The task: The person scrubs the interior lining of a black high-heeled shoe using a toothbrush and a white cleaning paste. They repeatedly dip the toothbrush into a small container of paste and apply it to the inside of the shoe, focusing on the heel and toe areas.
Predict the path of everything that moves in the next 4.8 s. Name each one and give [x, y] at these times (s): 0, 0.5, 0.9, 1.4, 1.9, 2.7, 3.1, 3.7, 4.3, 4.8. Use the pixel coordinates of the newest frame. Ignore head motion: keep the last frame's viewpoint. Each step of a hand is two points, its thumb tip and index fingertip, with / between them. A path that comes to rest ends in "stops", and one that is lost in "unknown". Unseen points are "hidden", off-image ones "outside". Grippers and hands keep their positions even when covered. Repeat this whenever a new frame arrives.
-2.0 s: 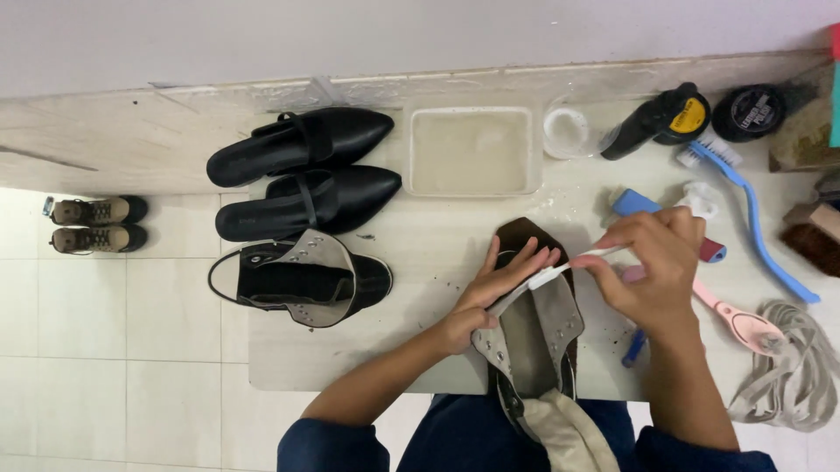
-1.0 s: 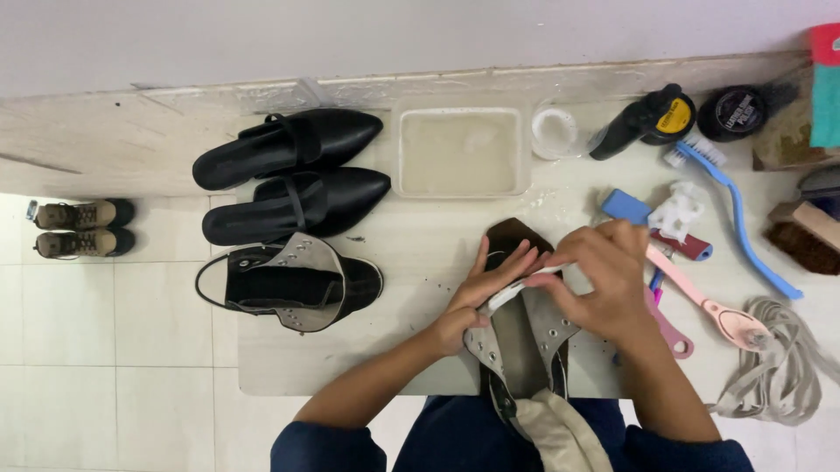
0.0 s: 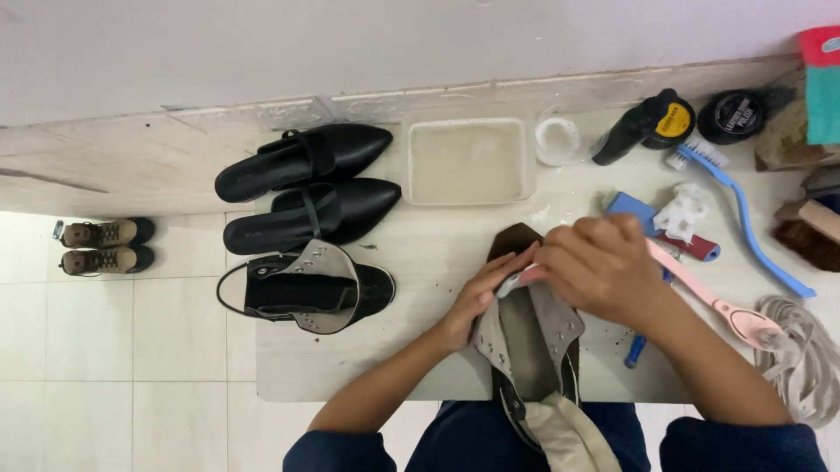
white toothbrush: [522, 274] [569, 230] [613, 188] [512, 297] [505, 298] [516, 289] [574, 257] [511, 295] [517, 293] [508, 275]
left hand: [491, 286]/[534, 246] [494, 293]/[490, 300] [500, 287]/[493, 297] [493, 282]/[489, 294] [496, 281]/[495, 293] [494, 283]/[493, 294] [492, 283]/[487, 296] [492, 284]/[487, 298] [486, 279]/[487, 292] [484, 265]/[521, 255]
right hand: [520, 271]/[541, 257] [598, 99]/[583, 113] [607, 187]/[661, 174] [522, 281]/[545, 287] [502, 275]/[529, 275] [517, 268]/[542, 261] [557, 246]/[603, 246] [507, 282]/[540, 274] [524, 280]/[550, 280] [534, 273]/[535, 272]

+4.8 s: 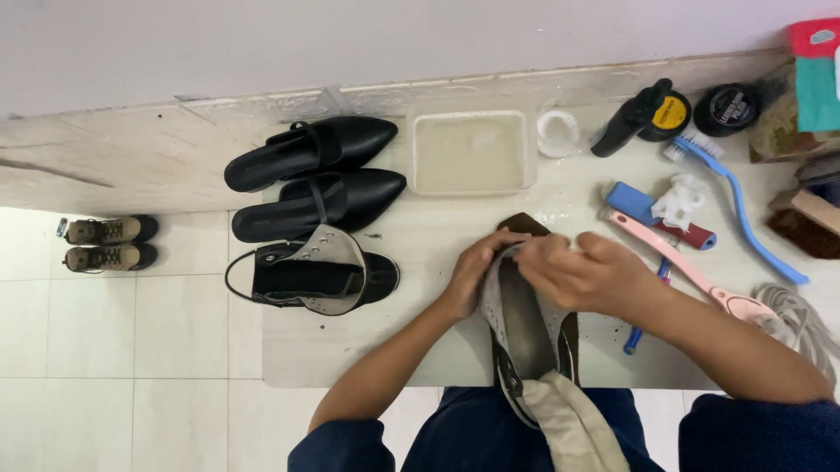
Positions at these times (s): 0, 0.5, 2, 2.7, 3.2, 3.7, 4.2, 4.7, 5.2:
white toothbrush: [513, 254] hidden [573, 283] [559, 280] [669, 257] [568, 134] [550, 281] [569, 271] [566, 274]
dark high-top shoe with gray lining and pulled-out tongue: [533, 333] [551, 338] [540, 328] stops
left hand: [490, 248]/[525, 239] [522, 236]/[561, 250] [501, 230]/[569, 241] [505, 230]/[575, 240] [498, 233]/[569, 232] [496, 228]/[564, 245] [497, 225]/[569, 245] [495, 223]/[570, 241] [494, 225]/[572, 238]
right hand: [538, 251]/[538, 252] [592, 118]/[586, 135] [589, 272]/[562, 266] [565, 260]/[547, 262] [653, 233]/[637, 238] [580, 118]/[574, 134] [547, 270]/[540, 274] [565, 252]/[549, 256] [566, 261]/[545, 257]

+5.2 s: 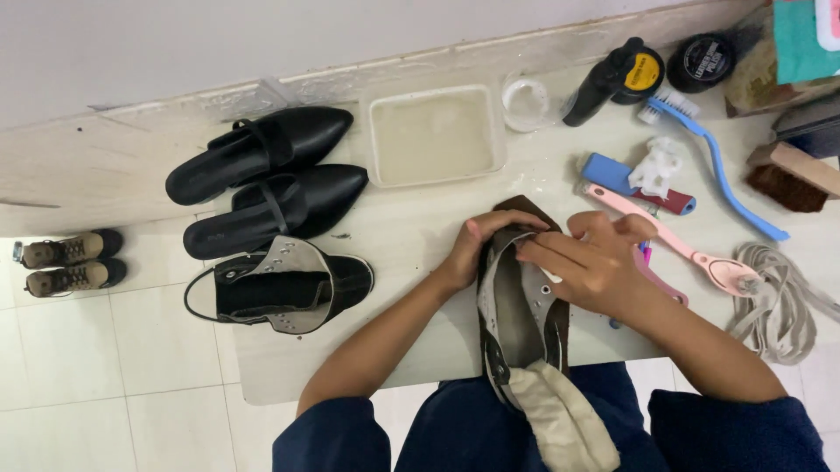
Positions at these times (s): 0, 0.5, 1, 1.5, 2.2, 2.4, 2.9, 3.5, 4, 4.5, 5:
white toothbrush: [543, 266] [542, 270] [545, 270] [554, 273] [601, 148] [530, 121] [634, 285] [540, 273] [546, 270] [544, 272] [554, 277]
right hand: [543, 254]/[520, 250] [556, 255]/[528, 251] [550, 269]/[531, 261] [566, 267]/[538, 263] [603, 136]/[605, 153] [544, 99]/[531, 127] [655, 272]/[632, 293] [554, 260]/[533, 263] [554, 261]/[534, 259] [545, 265]/[532, 267] [570, 272]/[548, 272]

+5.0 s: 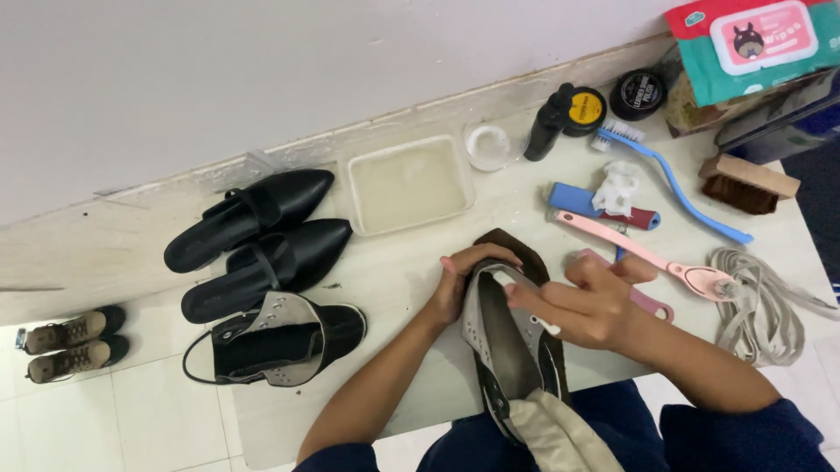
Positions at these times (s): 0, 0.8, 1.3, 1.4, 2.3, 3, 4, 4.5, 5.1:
white toothbrush: [526, 303] [530, 301] [543, 284] [644, 256] [579, 290] [544, 295] [556, 154] [553, 179] [528, 307]
dark high-top shoe with gray lining and pulled-out tongue: [513, 349] [516, 350] [515, 350] [515, 351] [521, 354] [515, 353] [506, 352] [495, 350] [483, 353]
left hand: [434, 257]/[521, 262] [438, 255]/[520, 263] [437, 257]/[517, 260] [444, 261]/[520, 265] [442, 279]/[534, 252] [437, 280]/[528, 257] [428, 275]/[509, 251] [446, 267]/[501, 260] [432, 261]/[513, 272]
right hand: [539, 296]/[522, 299] [548, 292]/[520, 292] [542, 277]/[528, 280] [624, 232]/[607, 244] [575, 292]/[569, 294] [534, 280]/[529, 288] [554, 144]/[556, 150] [549, 166]/[557, 172] [516, 291]/[523, 295]

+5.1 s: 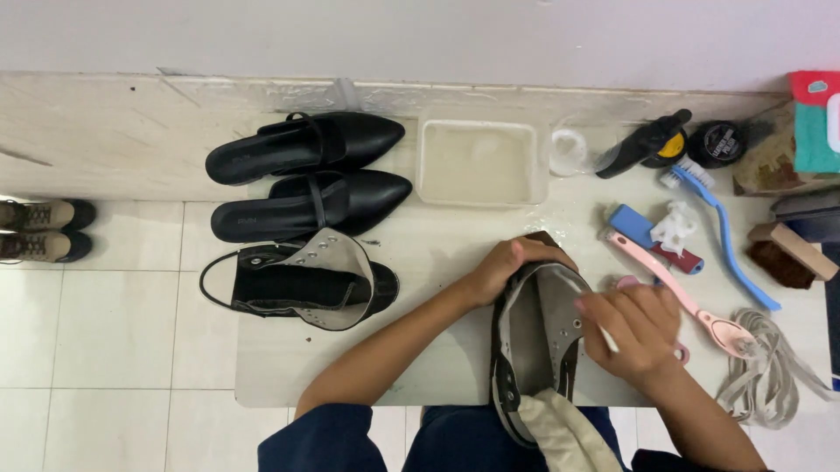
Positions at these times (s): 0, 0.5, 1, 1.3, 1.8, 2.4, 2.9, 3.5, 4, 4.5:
white toothbrush: [592, 315] [601, 303] [601, 312] [590, 291] [592, 293] [601, 145] [658, 336] [592, 314] [603, 327] [565, 326]
left hand: [515, 245]/[576, 278] [513, 236]/[578, 277] [514, 238]/[577, 276] [518, 237]/[580, 269] [517, 240]/[587, 269] [519, 247]/[547, 267] [511, 235]/[555, 271] [520, 236]/[561, 268] [532, 255]/[556, 271] [520, 244]/[563, 283]
right hand: [583, 296]/[588, 302] [591, 283]/[595, 289] [595, 290]/[600, 297] [589, 264]/[581, 277] [594, 273]/[586, 285] [613, 132]/[602, 146] [681, 315]/[673, 328] [591, 295]/[597, 311] [599, 307]/[602, 319] [577, 300]/[572, 320]

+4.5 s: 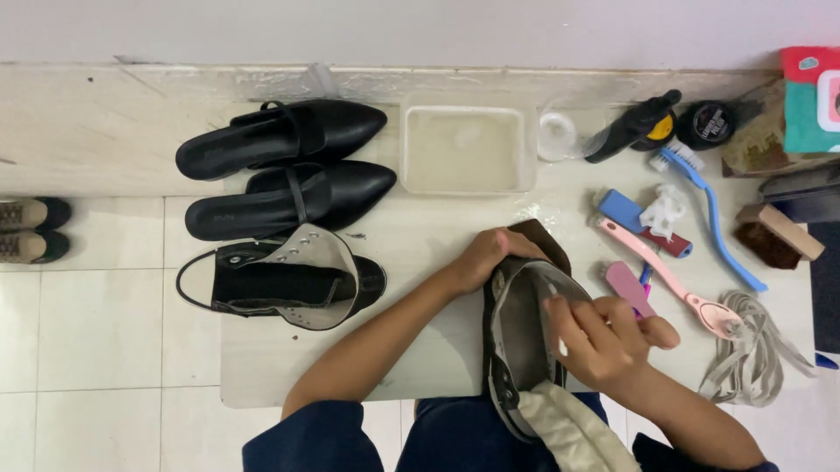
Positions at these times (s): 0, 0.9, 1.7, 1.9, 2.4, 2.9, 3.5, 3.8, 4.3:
white toothbrush: [553, 317] [547, 320] [552, 320] [538, 308] [538, 301] [538, 297] [547, 325] [559, 321] [547, 314]
left hand: [505, 235]/[551, 271] [496, 224]/[562, 270] [503, 222]/[548, 265] [526, 241]/[547, 268] [532, 258]/[547, 265] stops
right hand: [564, 290]/[560, 311] [550, 295]/[555, 303] [543, 323]/[564, 325] [526, 296]/[553, 305] [527, 289]/[557, 316] [526, 281]/[557, 316] [541, 321]/[573, 361] [555, 310]/[579, 342] [535, 308]/[569, 332]

